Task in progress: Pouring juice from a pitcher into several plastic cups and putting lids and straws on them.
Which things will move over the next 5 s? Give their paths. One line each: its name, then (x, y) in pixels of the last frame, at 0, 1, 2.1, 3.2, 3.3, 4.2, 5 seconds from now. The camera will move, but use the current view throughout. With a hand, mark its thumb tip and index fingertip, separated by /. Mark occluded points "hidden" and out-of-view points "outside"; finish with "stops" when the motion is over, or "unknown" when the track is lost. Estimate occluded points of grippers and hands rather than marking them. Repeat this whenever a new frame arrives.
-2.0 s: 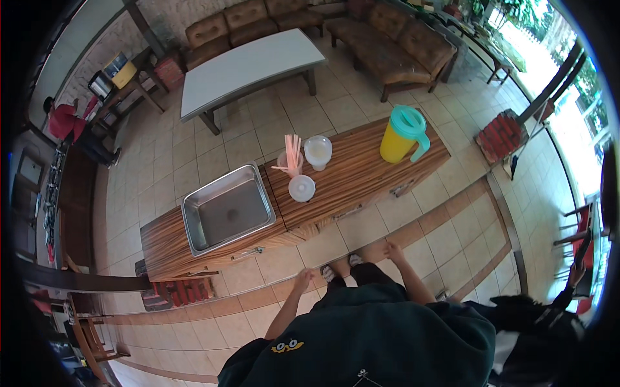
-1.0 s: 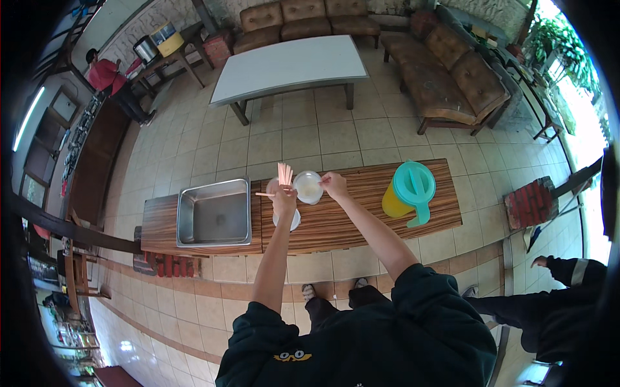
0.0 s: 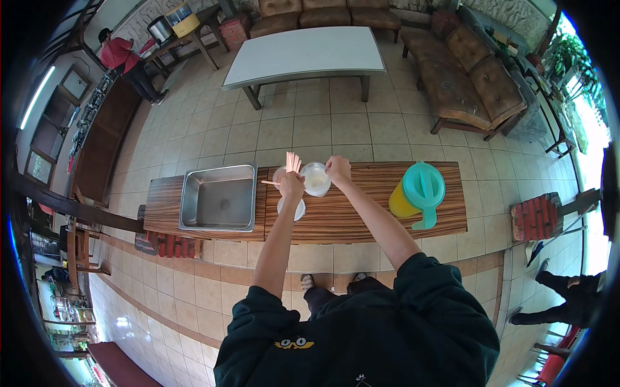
yellow pitcher with teal lid: (418, 192) (418, 192) (415, 190) (422, 199) (422, 198) (413, 217) (395, 243)
clear plastic cup: (315, 178) (321, 163) (360, 224) (355, 229) (355, 230) (364, 236) (341, 264)
left hand: (304, 177)/(299, 180) (305, 159)/(307, 159) (364, 238)/(353, 206) (359, 243)/(347, 216) (359, 244)/(347, 217) (366, 248)/(358, 221) (355, 271)/(342, 239)
right hand: (328, 170)/(328, 168) (335, 153)/(336, 151) (402, 209)/(414, 206) (450, 198)/(446, 185) (450, 196)/(446, 183) (443, 209)/(432, 195) (442, 222)/(420, 210)

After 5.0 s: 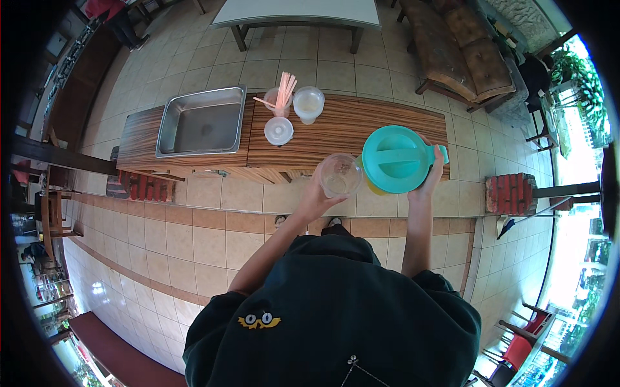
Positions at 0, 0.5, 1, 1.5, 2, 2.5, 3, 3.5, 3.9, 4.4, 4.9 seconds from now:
yellow pitcher with teal lid: (394, 161) (388, 171) (390, 179) stops
left hand: (346, 196)/(335, 158) (340, 200)/(329, 162) (342, 206)/(333, 169) stops
right hand: (439, 146)/(417, 134) (438, 153)/(415, 140) (441, 160)/(418, 146) (442, 164)/(421, 149) (442, 165)/(423, 150) (444, 163)/(424, 150) (445, 163)/(425, 150) (444, 163)/(423, 149) stops

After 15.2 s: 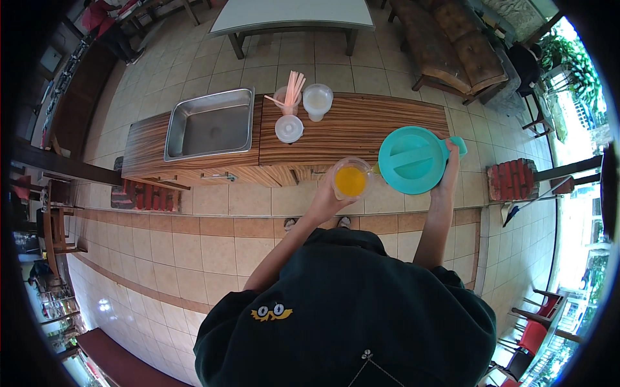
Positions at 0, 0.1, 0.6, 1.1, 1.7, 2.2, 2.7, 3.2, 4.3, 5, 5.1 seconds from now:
yellow pitcher with teal lid: (412, 162) (412, 162) (411, 160) (410, 161) (406, 160) (400, 152) (399, 148) (404, 144) stops
clear plastic cup: (352, 178) (351, 178) (350, 179) (350, 179) (349, 178) (349, 171) (351, 168) hidden hidden (348, 162) (349, 162)
right hand: (449, 139)/(431, 131) (449, 139)/(431, 131) (448, 138)/(429, 130) (447, 138)/(428, 130) (443, 138)/(424, 129) (436, 125)/(416, 119) (431, 120)/(413, 116) (435, 117)/(416, 113) (431, 118)/(413, 114) (436, 120)/(417, 114) (439, 121)/(418, 114)

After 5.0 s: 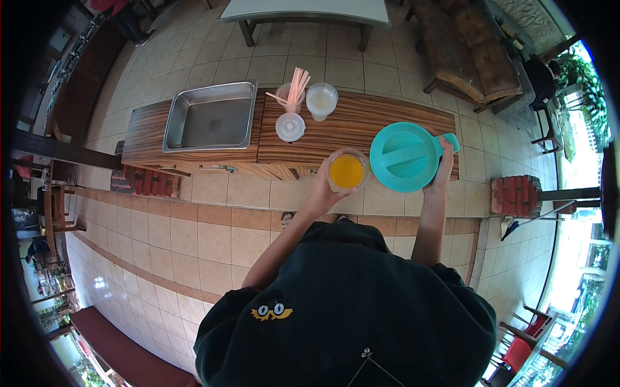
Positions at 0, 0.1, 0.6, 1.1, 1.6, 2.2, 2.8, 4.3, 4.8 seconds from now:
yellow pitcher with teal lid: (403, 158) (405, 156) (401, 142) (392, 132) stops
clear plastic cup: (347, 170) (347, 170) (344, 169) (344, 158) (336, 160) (330, 155) (328, 148) (332, 147) (332, 147)
translucent plastic cup lid: (290, 127) (290, 127) (290, 127) (290, 127) (290, 127) (290, 127) (290, 127) (288, 126) (274, 131)
left hand: (355, 190)/(342, 153) (355, 190)/(343, 153) (350, 187)/(338, 155) (351, 175)/(337, 148) (344, 175)/(327, 153) (339, 170)/(321, 149) (334, 163)/(321, 138) (289, 143)/(288, 140) (282, 152)/(282, 147)
right hand: (443, 137)/(424, 127) (446, 139)/(425, 127) (439, 146)/(421, 131) (427, 138)/(412, 126) (423, 143)/(414, 132) (351, 166)/(349, 155) (339, 155)/(342, 146) (296, 141)/(299, 139) (287, 149)/(288, 145)

